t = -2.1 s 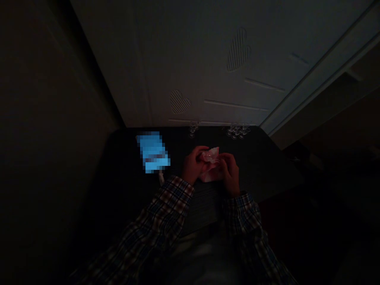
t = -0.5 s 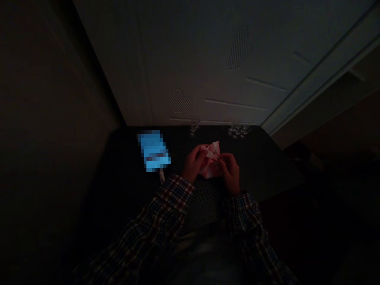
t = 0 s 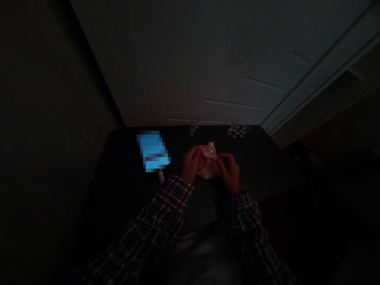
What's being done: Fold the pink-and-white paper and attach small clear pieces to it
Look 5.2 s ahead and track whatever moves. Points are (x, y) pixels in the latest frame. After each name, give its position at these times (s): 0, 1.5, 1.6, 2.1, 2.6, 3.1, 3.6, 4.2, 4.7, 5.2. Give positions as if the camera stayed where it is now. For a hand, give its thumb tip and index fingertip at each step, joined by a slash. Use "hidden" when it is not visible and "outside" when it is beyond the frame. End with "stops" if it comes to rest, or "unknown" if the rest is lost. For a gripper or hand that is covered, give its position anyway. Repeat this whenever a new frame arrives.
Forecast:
left hand: (201, 148)/(207, 148) (202, 150)/(207, 148) (203, 150)/(206, 151) (204, 150)/(207, 149) (207, 155)/(208, 153) (210, 155)/(210, 155) (209, 155)/(210, 154) (208, 154)/(207, 147) (206, 153)/(209, 151) (207, 156)/(208, 149)
right hand: (220, 161)/(219, 158) (219, 161)/(219, 158) (219, 161)/(219, 158) (216, 162)/(217, 158) (220, 161)/(218, 160) (222, 161)/(222, 154) (223, 161)/(225, 151) (224, 159)/(221, 157) (225, 159)/(225, 153) (224, 159)/(225, 153)

